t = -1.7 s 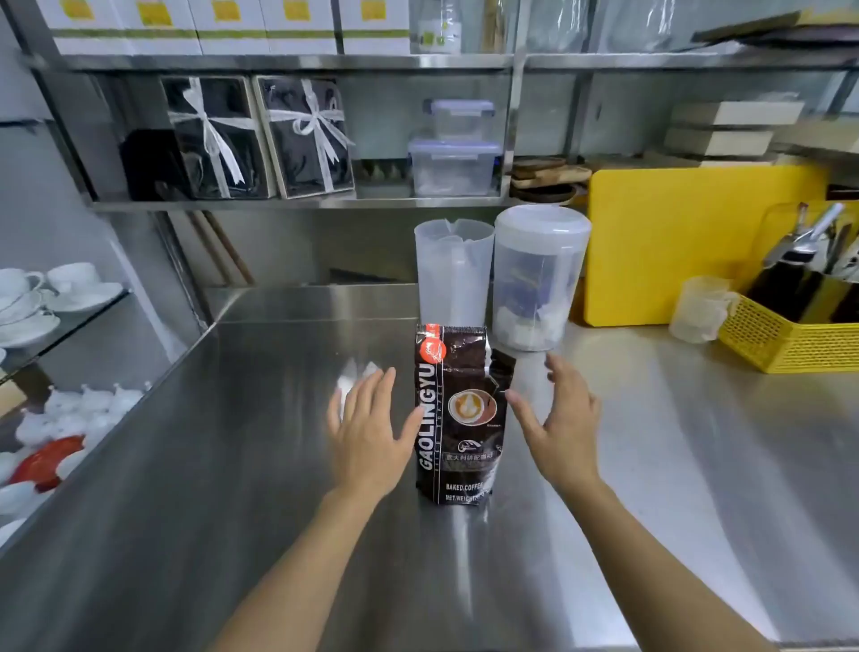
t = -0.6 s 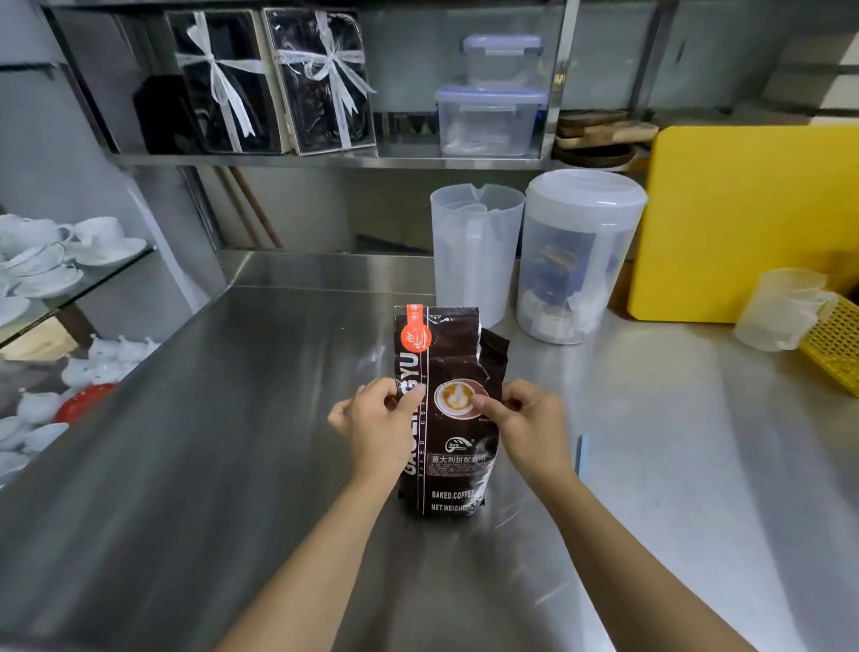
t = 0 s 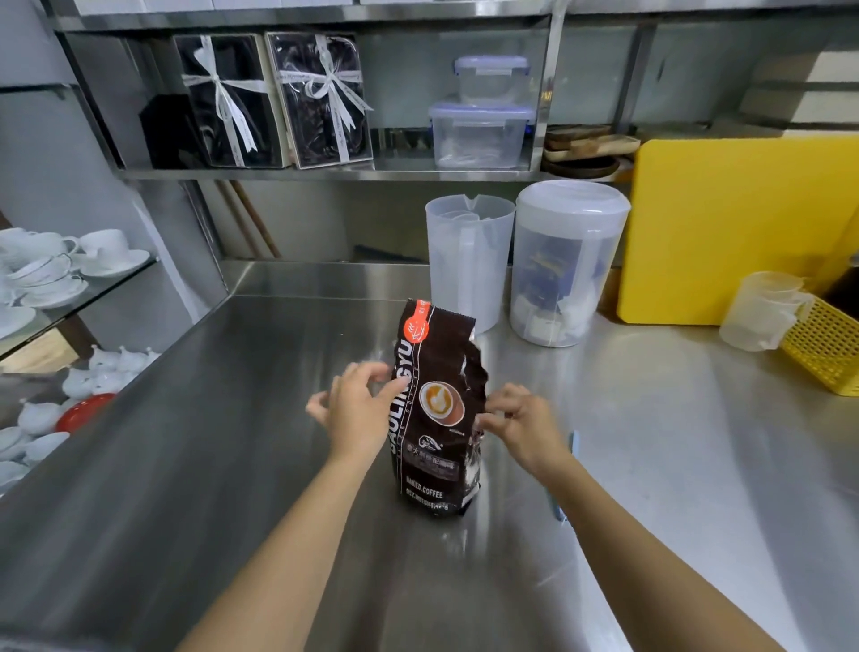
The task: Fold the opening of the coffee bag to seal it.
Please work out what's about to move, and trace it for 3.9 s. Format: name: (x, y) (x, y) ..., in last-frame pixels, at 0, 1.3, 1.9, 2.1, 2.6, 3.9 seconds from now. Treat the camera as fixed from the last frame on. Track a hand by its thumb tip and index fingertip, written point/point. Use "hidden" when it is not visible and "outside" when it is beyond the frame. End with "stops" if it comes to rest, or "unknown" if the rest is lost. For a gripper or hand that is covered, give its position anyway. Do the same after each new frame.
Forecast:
dark brown coffee bag: (439, 407) (405, 407) (387, 415) (387, 418) (386, 409) (359, 412)
left hand: (404, 369)/(393, 370) (394, 428)/(385, 453) (333, 405)/(338, 394) (342, 391)/(338, 387) (347, 368)/(332, 376) (393, 394)/(375, 381)
right hand: (468, 417)/(474, 426) (411, 433)/(428, 447) (426, 382)/(427, 355) (432, 360)/(428, 340) (425, 354)/(435, 354) (386, 368)/(389, 379)

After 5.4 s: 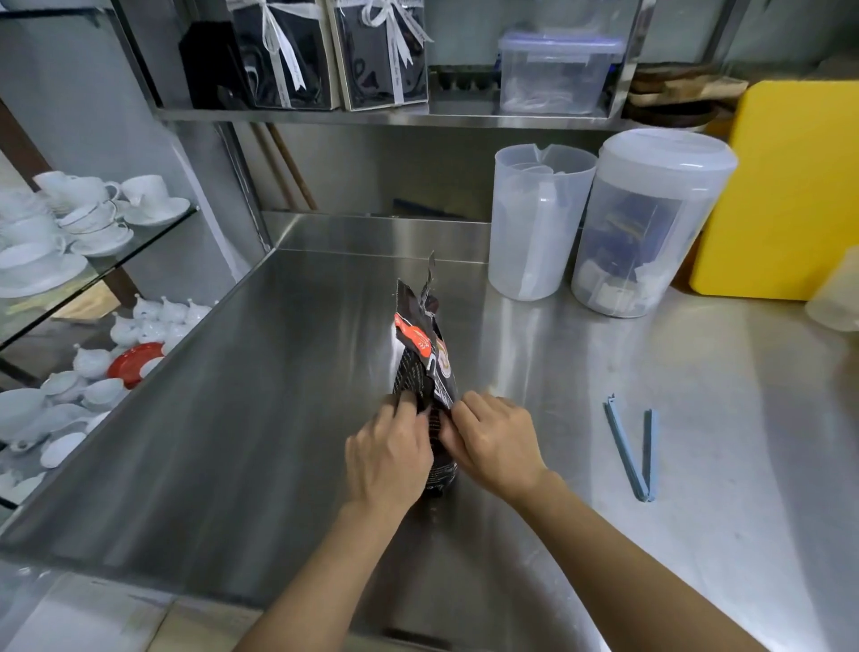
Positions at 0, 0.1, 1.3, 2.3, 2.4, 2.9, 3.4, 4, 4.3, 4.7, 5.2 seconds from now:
dark brown coffee bag: (425, 390) (427, 388) (452, 374) (448, 391) (447, 392) (447, 393) (445, 396) (443, 388) (460, 364) (478, 359) (482, 358)
left hand: (428, 411)/(415, 421) (414, 403)/(409, 415) (416, 335)/(410, 320) (419, 332)/(395, 320) (418, 330)/(398, 318) (422, 333)/(423, 327) (473, 314)/(452, 330) (403, 311)/(403, 322) (420, 291)/(422, 301) (475, 288)/(485, 285) (475, 290)/(480, 295)
right hand: (446, 403)/(464, 423) (438, 409)/(461, 426) (498, 330)/(492, 314) (486, 329)/(487, 307) (487, 333)/(492, 299) (475, 333)/(478, 327) (473, 326)/(478, 327) (478, 318)/(483, 319) (498, 304)/(509, 305) (515, 312)/(520, 308) (641, 404)/(643, 407)

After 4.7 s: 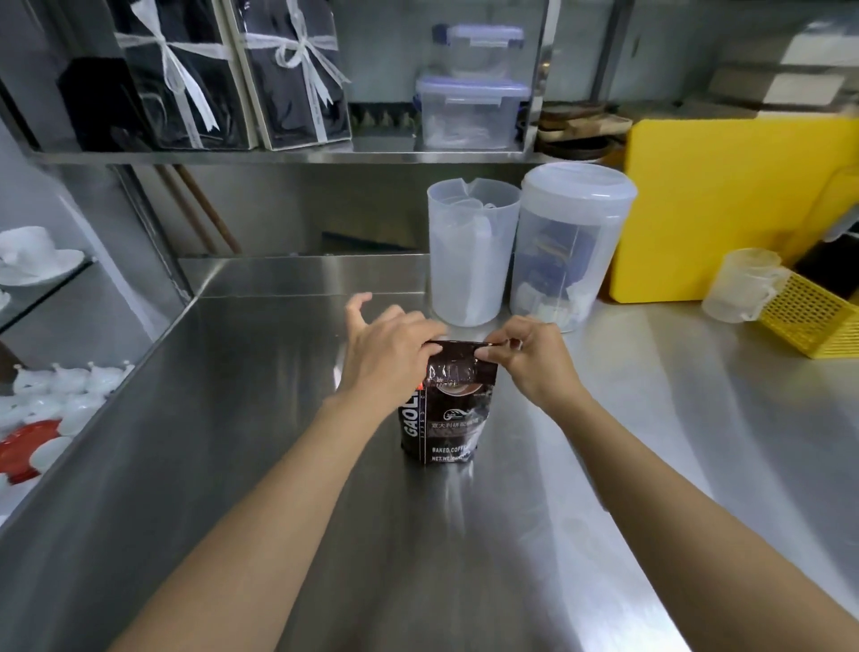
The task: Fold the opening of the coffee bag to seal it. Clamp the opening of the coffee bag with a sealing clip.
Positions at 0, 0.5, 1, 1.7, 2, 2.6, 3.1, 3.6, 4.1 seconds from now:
light blue sealing clip: (596, 450) (593, 461) (585, 438) (550, 337) (538, 321) (526, 351) (486, 356) (470, 354) (474, 355)
left hand: (434, 332)/(443, 327) (433, 333)/(439, 338) (421, 335)/(427, 340) (425, 331)/(429, 335) (430, 329)/(432, 333) (432, 329)/(437, 331) (434, 328)/(439, 330) (434, 334)/(443, 337) (448, 337)/(452, 341)
right hand: (474, 350)/(480, 347) (595, 418)/(597, 420) (598, 461)/(596, 462) (536, 359)/(542, 344) (546, 347)/(545, 332) (547, 363)/(537, 354) (487, 355)/(488, 334) (453, 353)/(455, 334) (451, 356)/(457, 341)

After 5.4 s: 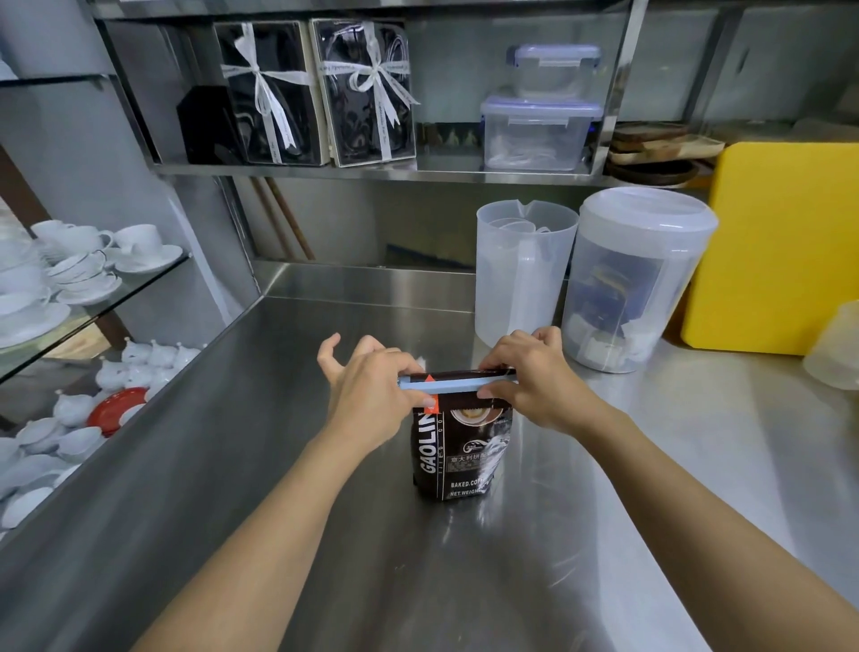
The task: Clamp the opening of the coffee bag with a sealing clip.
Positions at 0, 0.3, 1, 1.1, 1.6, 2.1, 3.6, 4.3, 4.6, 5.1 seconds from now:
dark brown coffee bag: (460, 436) (462, 435) (469, 432) (470, 432) (473, 433) (473, 432) (468, 430) (472, 427) (469, 422) (471, 418)
light blue sealing clip: (460, 384) (463, 384) (480, 378) (481, 379) (476, 378) (478, 376) (483, 375) (479, 373) (469, 369) (467, 361)
left hand: (441, 390)/(427, 366) (462, 387)/(447, 370) (474, 372)/(466, 362) (476, 371)/(466, 360) (479, 374)/(468, 362) (453, 377)/(438, 365) (423, 380)/(411, 404) (410, 383)/(417, 390) (405, 378)/(411, 381) (440, 394)/(429, 385)
right hand: (474, 383)/(479, 367) (477, 377)/(481, 367) (499, 375)/(504, 364) (501, 375)/(504, 365) (487, 371)/(489, 363) (490, 372)/(488, 354) (441, 371)/(440, 371) (433, 377)/(434, 362) (470, 380)/(472, 336) (494, 387)/(526, 346)

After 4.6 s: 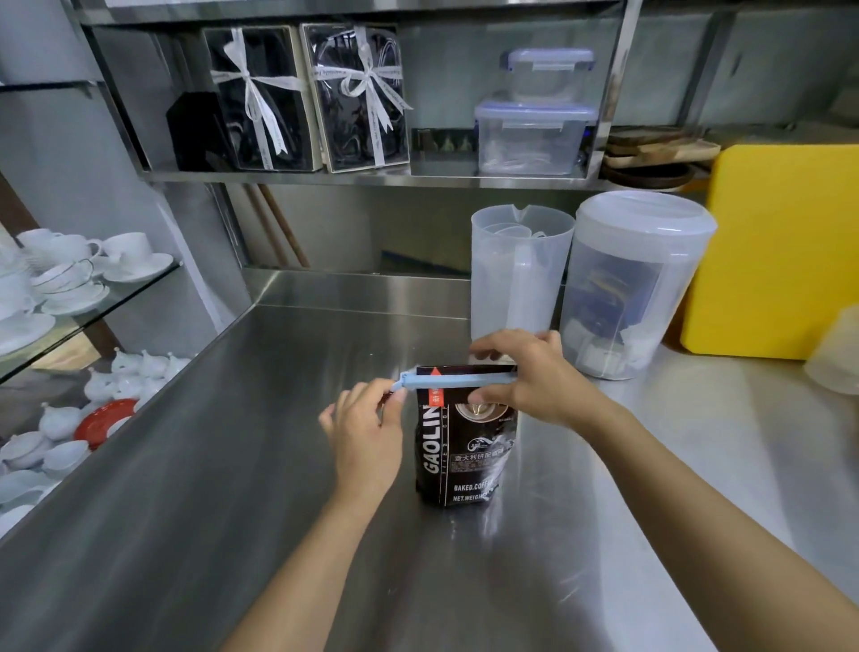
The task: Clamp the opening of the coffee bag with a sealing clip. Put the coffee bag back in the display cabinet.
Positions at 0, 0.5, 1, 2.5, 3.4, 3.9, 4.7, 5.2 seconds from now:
dark brown coffee bag: (464, 436) (466, 431) (464, 430) (194, 381) hidden hidden hidden hidden
light blue sealing clip: (463, 379) (462, 371) (459, 369) (114, 238) hidden hidden hidden hidden
left hand: (397, 389)/(403, 392) (434, 405)/(422, 397) (439, 441)/(420, 430) (196, 524)/(67, 431) unknown
right hand: (464, 391)/(466, 345) (490, 398)/(523, 355) (500, 428)/(501, 421) (250, 499)/(286, 361) unknown

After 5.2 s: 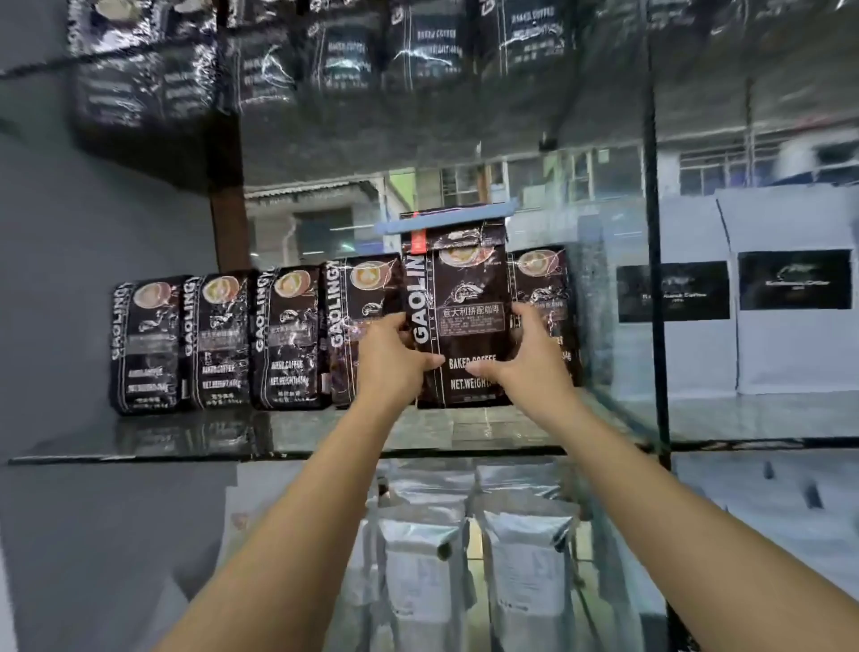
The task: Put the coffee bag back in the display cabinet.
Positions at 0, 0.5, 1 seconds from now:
dark brown coffee bag: (456, 308) (449, 327) (448, 328)
light blue sealing clip: (448, 218) (436, 256) (437, 257)
left hand: (447, 358)/(415, 317) (437, 358)/(420, 334) (435, 357)/(413, 333)
right hand: (462, 367)/(500, 304) (453, 370)/(482, 327) (454, 370)/(480, 323)

